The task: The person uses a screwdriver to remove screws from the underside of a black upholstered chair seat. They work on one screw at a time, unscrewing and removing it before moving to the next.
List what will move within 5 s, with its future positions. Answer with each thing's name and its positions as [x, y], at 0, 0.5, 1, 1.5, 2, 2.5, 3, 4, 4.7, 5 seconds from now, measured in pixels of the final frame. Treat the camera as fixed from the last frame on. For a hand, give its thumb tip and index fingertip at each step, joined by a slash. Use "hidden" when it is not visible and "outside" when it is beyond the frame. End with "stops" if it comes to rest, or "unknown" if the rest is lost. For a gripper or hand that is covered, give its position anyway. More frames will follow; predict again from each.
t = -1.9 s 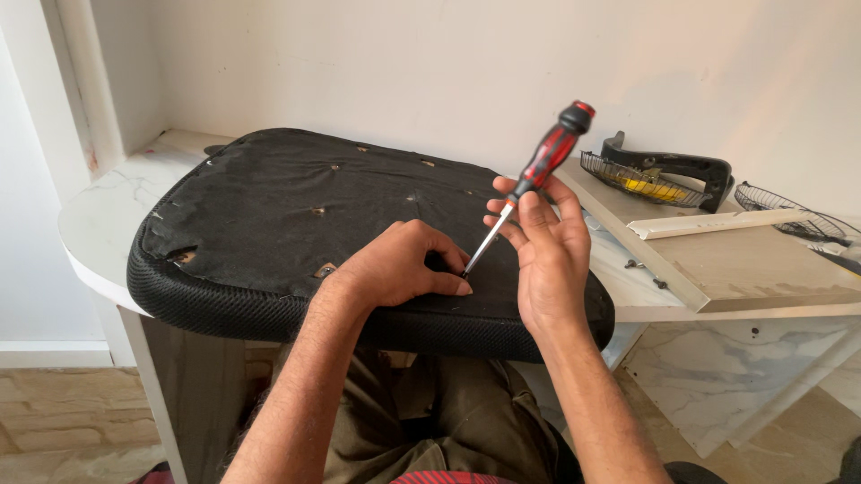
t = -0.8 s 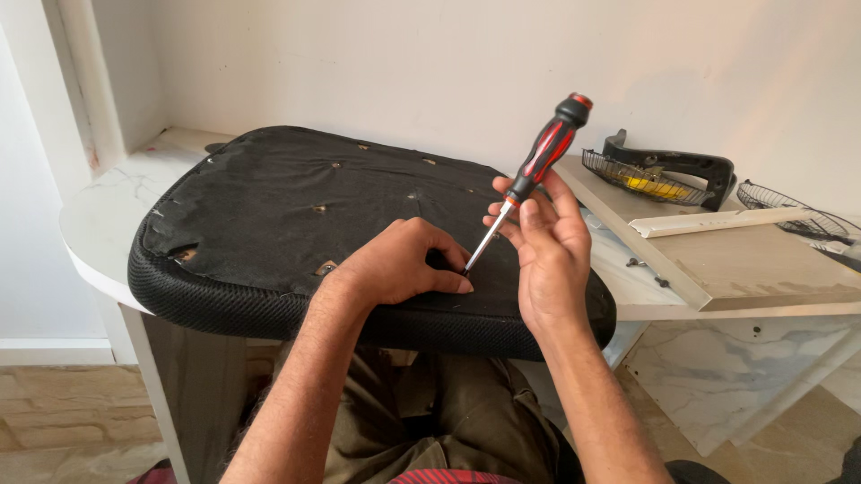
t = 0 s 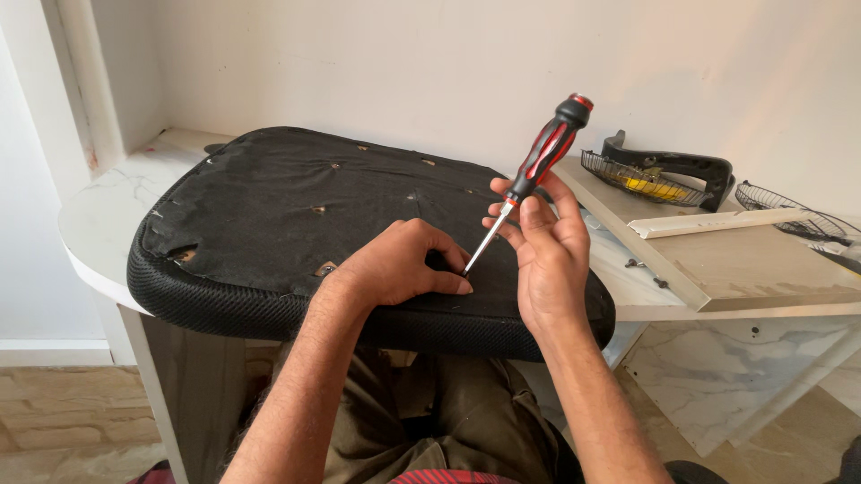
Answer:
red and black screwdriver: [526, 180] [529, 180] [549, 192] [542, 188] [529, 183] [527, 181] [533, 182] [529, 179] [532, 182] [538, 185]

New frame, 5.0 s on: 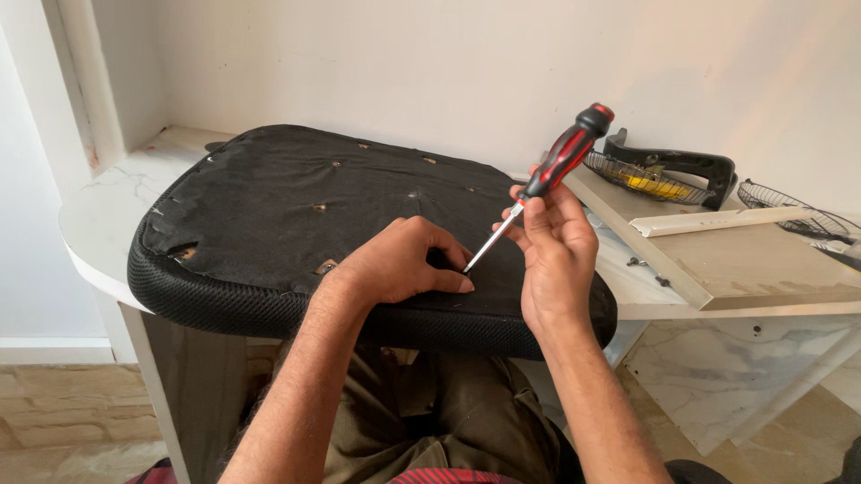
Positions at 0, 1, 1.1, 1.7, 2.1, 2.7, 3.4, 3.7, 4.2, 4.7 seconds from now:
red and black screwdriver: [540, 183] [535, 178] [537, 177] [518, 177] [490, 166] [499, 173] stops
left hand: [466, 291]/[459, 273] [468, 291]/[459, 271] [467, 290]/[459, 269] [476, 251]/[457, 233] [491, 192]/[489, 196] [498, 213]/[490, 219] [488, 190]/[494, 187] [493, 190]/[495, 178] [491, 196]/[496, 184] [500, 196]/[496, 184]
right hand: [533, 197]/[536, 169] [524, 197]/[534, 179] [501, 206]/[530, 177] [478, 215]/[474, 206] [468, 229]/[452, 225] [467, 245]/[463, 229] [468, 251]/[453, 242] [467, 250]/[449, 232] [472, 241]/[460, 237] [473, 240]/[463, 225]

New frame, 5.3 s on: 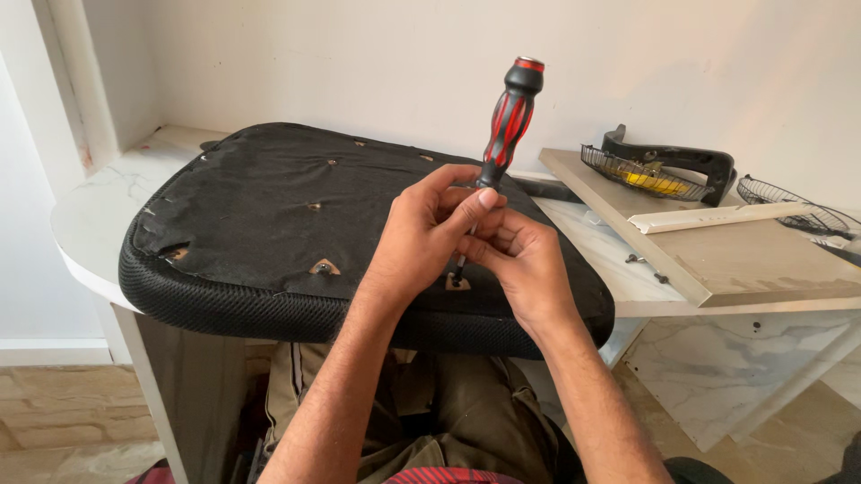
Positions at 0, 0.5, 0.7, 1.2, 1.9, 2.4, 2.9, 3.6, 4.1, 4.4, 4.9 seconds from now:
red and black screwdriver: [494, 168] [495, 168] [499, 170] [502, 168] [493, 164] [498, 165] [507, 166] [516, 172] [516, 171] [510, 167] [503, 167]
left hand: [489, 192]/[489, 178] [485, 193]/[486, 176] [487, 197]/[491, 177] [491, 205]/[497, 192] [488, 200]/[492, 197] [486, 204]/[488, 196] [487, 205]/[490, 197] [498, 213]/[497, 202] [498, 212]/[497, 204] [487, 209]/[491, 199] [490, 210]/[492, 202]

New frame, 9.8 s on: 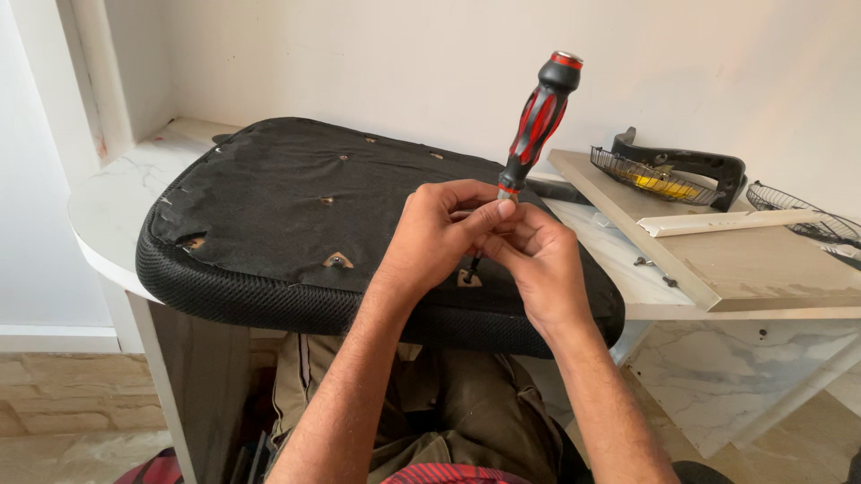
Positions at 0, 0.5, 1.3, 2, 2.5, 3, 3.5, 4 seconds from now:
right hand: [483, 235]/[480, 216] [484, 230]/[467, 218] [478, 235]/[468, 218] [481, 238]/[478, 225] [475, 241]/[469, 229] [484, 233]/[471, 223] stops

